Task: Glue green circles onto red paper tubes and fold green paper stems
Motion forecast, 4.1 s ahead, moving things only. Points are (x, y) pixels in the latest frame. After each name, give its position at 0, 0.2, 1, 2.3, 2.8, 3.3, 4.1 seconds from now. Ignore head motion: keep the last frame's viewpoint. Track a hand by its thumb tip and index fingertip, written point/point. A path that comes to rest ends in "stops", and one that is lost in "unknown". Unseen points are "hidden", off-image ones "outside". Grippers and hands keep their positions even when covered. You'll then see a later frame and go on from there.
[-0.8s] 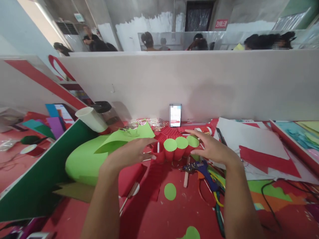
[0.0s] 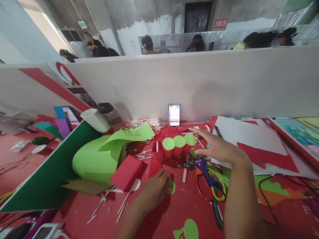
row of red paper tubes with green caps: (174, 147) (174, 147) (174, 147) (174, 161) (168, 158) (171, 151) (164, 148)
green paper circle: (170, 187) (170, 187) (146, 168) (141, 174) (153, 154) (160, 145) (143, 152)
blue hot glue gun: (199, 165) (199, 165) (199, 165) (204, 166) (199, 162) (187, 158) (181, 161)
left hand: (166, 190)/(169, 184) (166, 191)/(170, 184) (145, 164)/(144, 169) (138, 168)/(133, 176) (154, 151)/(155, 155) (160, 143)/(163, 138) (143, 148)/(143, 152)
right hand: (196, 151)/(190, 130) (201, 149)/(197, 130) (205, 176)/(213, 177) (201, 171)/(202, 167) (196, 169)/(199, 168) (191, 166)/(195, 166) (186, 171)/(187, 167)

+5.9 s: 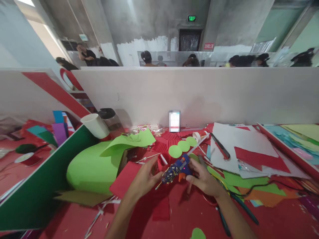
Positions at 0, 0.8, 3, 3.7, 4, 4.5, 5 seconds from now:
blue hot glue gun: (179, 169) (200, 142) (189, 136) (185, 139) (182, 142) (182, 141) (184, 139)
right hand: (186, 177)/(180, 161) (199, 154)/(200, 154) (185, 143)/(189, 149) (181, 144)/(186, 150) (176, 145)/(181, 151) (176, 144)/(181, 150) (178, 142)/(187, 150)

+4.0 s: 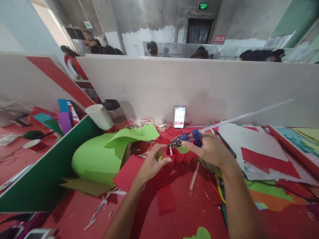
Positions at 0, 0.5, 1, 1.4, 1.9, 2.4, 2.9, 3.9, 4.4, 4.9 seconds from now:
blue hot glue gun: (189, 139) (189, 138) (191, 136) (193, 135) (195, 135) (196, 136) (199, 136) (200, 139) (200, 140) (199, 143)
right hand: (184, 141)/(188, 148) (184, 141)/(188, 147) (186, 139)/(193, 148) (188, 139)/(195, 148) (191, 139)/(198, 148) (191, 139)/(197, 148) (194, 140)/(199, 147) (195, 143)/(196, 148) (195, 145)/(195, 147) (194, 148)/(199, 153)

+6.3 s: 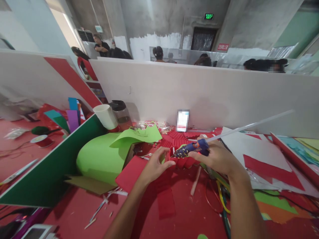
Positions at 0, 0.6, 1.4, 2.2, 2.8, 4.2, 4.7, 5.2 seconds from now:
blue hot glue gun: (194, 148) (203, 147) (194, 148) (192, 145) (193, 143) (192, 146) (194, 148) (193, 143)
right hand: (189, 153)/(191, 156) (199, 151)/(201, 156) (188, 153)/(193, 157) (187, 149)/(193, 155) (189, 147)/(190, 151) (187, 150)/(191, 154) (190, 152)/(193, 155) (188, 146)/(194, 154)

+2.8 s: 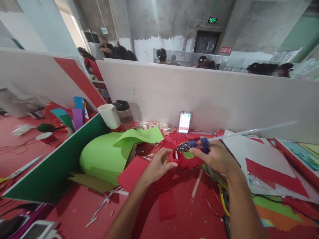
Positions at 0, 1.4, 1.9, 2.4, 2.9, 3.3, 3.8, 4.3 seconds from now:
blue hot glue gun: (196, 145) (195, 148) (197, 150) (195, 145) (202, 143) (203, 143) (205, 144) (207, 147)
right hand: (192, 149)/(193, 152) (190, 152)/(193, 156) (193, 154)/(196, 157) (191, 148)/(197, 155) (196, 146)/(202, 154) (198, 146)/(201, 152) (199, 146)/(203, 153) (201, 151)/(202, 154)

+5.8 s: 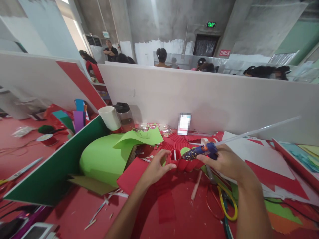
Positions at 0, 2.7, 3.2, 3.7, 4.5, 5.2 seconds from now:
green paper circle: (164, 164) (170, 144) (170, 150) (174, 152) (178, 155) (178, 157)
blue hot glue gun: (203, 151) (219, 186) (212, 182) stops
left hand: (176, 165)/(173, 155) (172, 142)/(172, 147) (169, 144)/(167, 149) (173, 146)/(171, 149) (174, 149)/(175, 151) (183, 148)/(181, 147)
right hand: (197, 156)/(202, 162) (225, 195)/(222, 187) (216, 191)/(218, 185) (205, 168)/(205, 157) (186, 165)/(180, 143) (186, 163)/(179, 143)

